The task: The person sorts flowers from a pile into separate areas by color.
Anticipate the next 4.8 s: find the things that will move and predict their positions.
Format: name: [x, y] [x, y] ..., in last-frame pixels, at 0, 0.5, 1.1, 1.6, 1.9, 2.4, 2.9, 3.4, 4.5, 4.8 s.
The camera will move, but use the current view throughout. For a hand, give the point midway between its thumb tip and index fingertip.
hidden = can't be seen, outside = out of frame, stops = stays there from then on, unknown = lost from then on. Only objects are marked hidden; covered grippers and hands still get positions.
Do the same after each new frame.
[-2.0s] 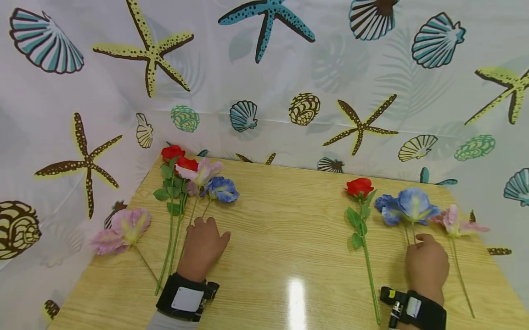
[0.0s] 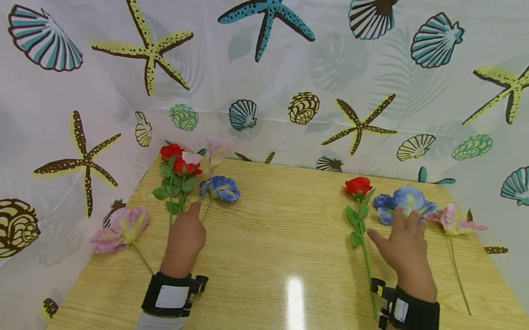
pink artificial flower: [212, 159] [250, 160] [294, 163] [322, 174] [325, 175] [337, 170] [387, 168] [444, 183] [466, 221] [468, 219]
blue artificial flower: [219, 190] [219, 190] [219, 190] [219, 190] [219, 190] [219, 190] [219, 190] [222, 192] [230, 194] [230, 194]
left hand: [206, 210] [244, 214] [282, 232] [300, 249] [300, 251] [260, 228] [219, 224] [212, 228] [220, 228] [220, 228]
right hand: [379, 214] [332, 207] [302, 206] [303, 210] [306, 210] [325, 210] [373, 202] [438, 217] [461, 252] [461, 243]

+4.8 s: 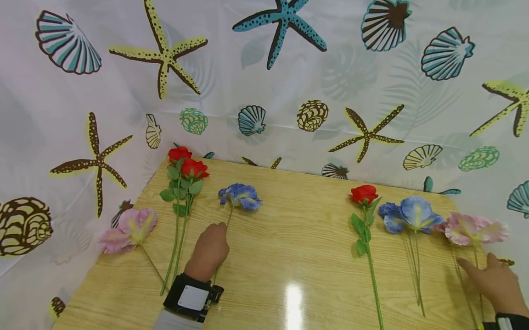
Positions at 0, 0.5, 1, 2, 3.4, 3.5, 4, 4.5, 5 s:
blue artificial flower: [238, 198] [241, 187] [258, 172] [291, 176] [330, 183] [327, 181] [324, 181] [348, 178] [422, 186]
left hand: [227, 231] [234, 222] [251, 213] [281, 230] [302, 249] [301, 248] [301, 247] [295, 242] [273, 229]
right hand: [468, 254] [472, 248] [443, 227] [310, 215] [307, 214] [306, 214] [306, 214] [331, 209] [412, 217]

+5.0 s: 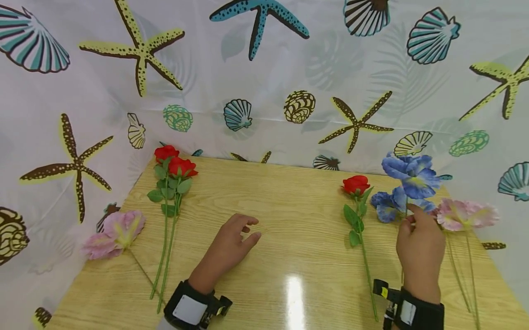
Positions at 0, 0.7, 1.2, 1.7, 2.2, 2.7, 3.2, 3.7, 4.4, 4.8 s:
blue artificial flower: [410, 176] [420, 205] stops
red rose with leafy stem: [179, 188] [179, 188] [179, 188] [181, 189] [197, 191] [220, 186] [238, 180] [265, 185] [284, 191] [292, 189]
left hand: [262, 226] [206, 215] [195, 218] [187, 235] [196, 224] [216, 220] [239, 222] [261, 231] [279, 243] [281, 239]
right hand: [402, 208] [415, 233] [412, 230] [412, 223] [418, 218] [403, 208] [351, 199] [295, 209] [280, 217] [287, 215]

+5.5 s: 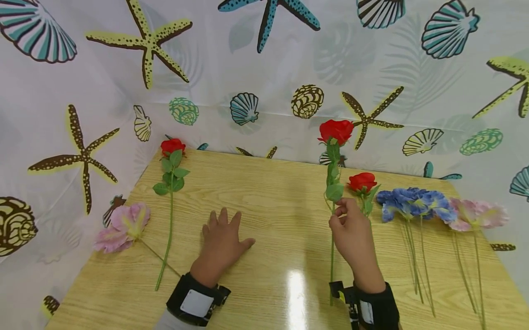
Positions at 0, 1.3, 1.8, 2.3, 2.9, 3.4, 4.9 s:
red rose with leafy stem: [334, 182] [380, 204] stops
red rose with leafy stem: [172, 174] [172, 174] [175, 176] [182, 175] [196, 168] [221, 158] [305, 170]
left hand: [249, 224] [201, 218] [190, 220] [193, 228] [197, 216] [224, 208] [292, 243]
right hand: [333, 206] [379, 230] [379, 229] [382, 219] [379, 215] [372, 208] [297, 207]

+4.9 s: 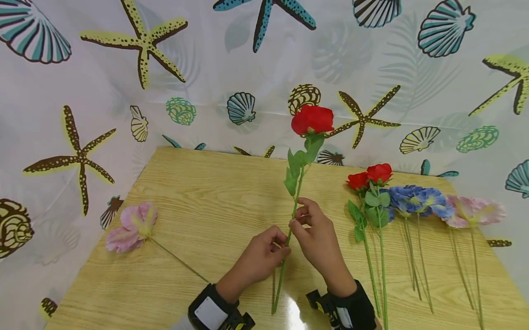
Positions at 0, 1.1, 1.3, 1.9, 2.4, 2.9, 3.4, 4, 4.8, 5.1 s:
red rose with leafy stem: [302, 170] [338, 171] [356, 177] [363, 191] [348, 197] stops
pink artificial flower: [136, 228] [136, 228] [136, 228] [136, 228] [136, 228] [136, 228] [136, 228] [130, 225] [185, 194] [216, 185]
left hand: [290, 243] [262, 228] [259, 226] [258, 225] [259, 227] [251, 224] [202, 232] [177, 235] [195, 210] [219, 206]
right hand: [294, 207] [339, 207] [353, 208] [361, 218] [357, 221] [355, 221] [356, 219] [354, 218] [351, 215] [341, 212]

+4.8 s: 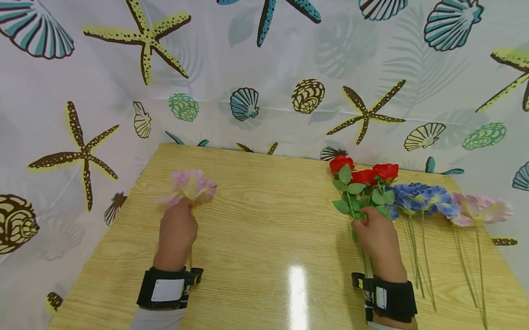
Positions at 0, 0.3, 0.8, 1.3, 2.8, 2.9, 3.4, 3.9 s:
pink artificial flower: [190, 190] [221, 181] [246, 175] [235, 166] [382, 139] [413, 139] [500, 172] [496, 198]
left hand: [198, 207] [223, 202] [251, 202] [247, 195] [261, 214] [262, 214] [263, 206] [269, 201]
right hand: [355, 212] [345, 209] [294, 211] [255, 231] [359, 199] [386, 200] [495, 236] [486, 250]

